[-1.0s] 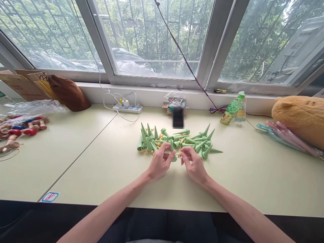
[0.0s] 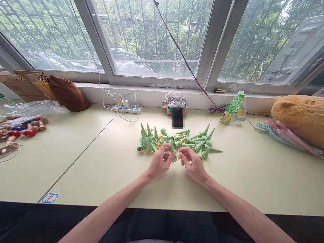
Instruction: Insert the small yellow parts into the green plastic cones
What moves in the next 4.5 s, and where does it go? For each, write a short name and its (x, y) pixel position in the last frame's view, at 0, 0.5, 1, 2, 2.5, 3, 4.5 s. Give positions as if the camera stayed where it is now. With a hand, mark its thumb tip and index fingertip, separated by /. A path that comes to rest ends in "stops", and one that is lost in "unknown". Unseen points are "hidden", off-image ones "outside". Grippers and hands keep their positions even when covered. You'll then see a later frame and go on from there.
right hand: (180, 154)/(179, 154) (181, 153)/(180, 155) (180, 153)/(180, 153) (178, 155)/(177, 153) (177, 155)/(177, 157) (178, 155)/(182, 164) (177, 157)/(177, 154)

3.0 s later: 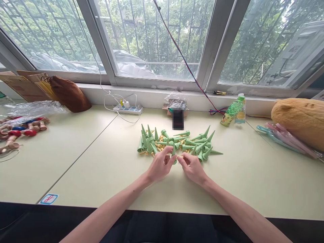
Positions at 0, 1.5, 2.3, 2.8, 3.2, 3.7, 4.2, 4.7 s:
left hand: (175, 157)/(174, 154) (175, 152)/(172, 151) (175, 154)/(174, 153) (178, 159)/(176, 156) (174, 151)/(172, 151) (175, 153)/(172, 152) (176, 156)/(176, 153) (174, 151)/(172, 163)
right hand: (178, 157)/(183, 165) (178, 158)/(177, 156) (181, 153)/(183, 162) (181, 153)/(186, 164) (179, 156)/(177, 152) (179, 155)/(178, 158) (180, 154)/(182, 162) (185, 152)/(185, 158)

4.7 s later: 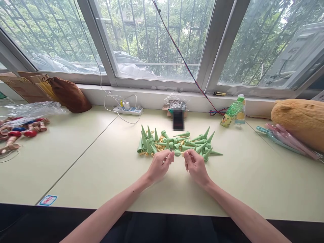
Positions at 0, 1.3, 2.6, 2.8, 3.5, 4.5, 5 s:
left hand: (174, 152)/(172, 164) (174, 157)/(180, 152) (178, 161)/(182, 158) (177, 159)/(183, 152) (177, 155)/(174, 168) (178, 160)/(179, 158) (173, 151)/(177, 169)

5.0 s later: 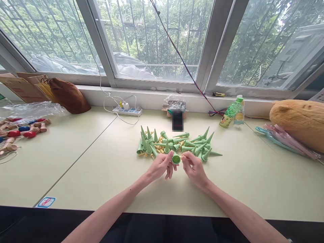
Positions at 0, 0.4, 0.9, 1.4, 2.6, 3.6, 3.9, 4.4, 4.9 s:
green plastic cone: (176, 159) (177, 157) (177, 157) (181, 153) (178, 158) (177, 156) (178, 156) (178, 158) (179, 161)
left hand: (173, 152)/(176, 170) (177, 157)/(175, 168) (179, 163)/(181, 162) (176, 155)/(177, 152) (174, 159)/(181, 154) (179, 162)/(182, 158) (176, 158)/(182, 151) (177, 156)/(173, 168) (179, 160)/(175, 165)

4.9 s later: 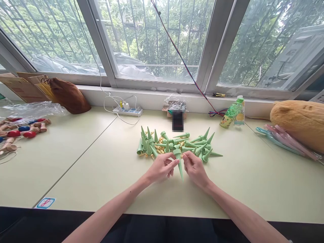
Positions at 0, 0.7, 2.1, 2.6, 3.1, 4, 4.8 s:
left hand: (179, 161)/(176, 165) (177, 163)/(183, 160) (179, 164)/(184, 159) (174, 163)/(186, 155) (177, 158)/(176, 167) (175, 161)/(182, 154) (177, 158)/(173, 170)

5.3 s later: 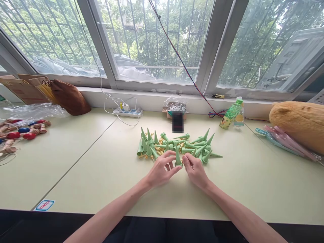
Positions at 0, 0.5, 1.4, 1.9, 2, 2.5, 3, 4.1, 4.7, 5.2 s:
green plastic cone: (178, 159) (179, 163) (180, 161) (180, 165) (181, 165) (180, 163) (180, 158) (179, 163) (180, 159) (179, 162)
left hand: (182, 167)/(182, 162) (176, 164)/(184, 158) (179, 161)/(173, 172) (181, 165)/(174, 168) (181, 166)/(177, 166) (175, 164)/(183, 157) (174, 155)/(174, 162) (178, 167)/(185, 160) (176, 160)/(173, 171) (180, 163)/(171, 172)

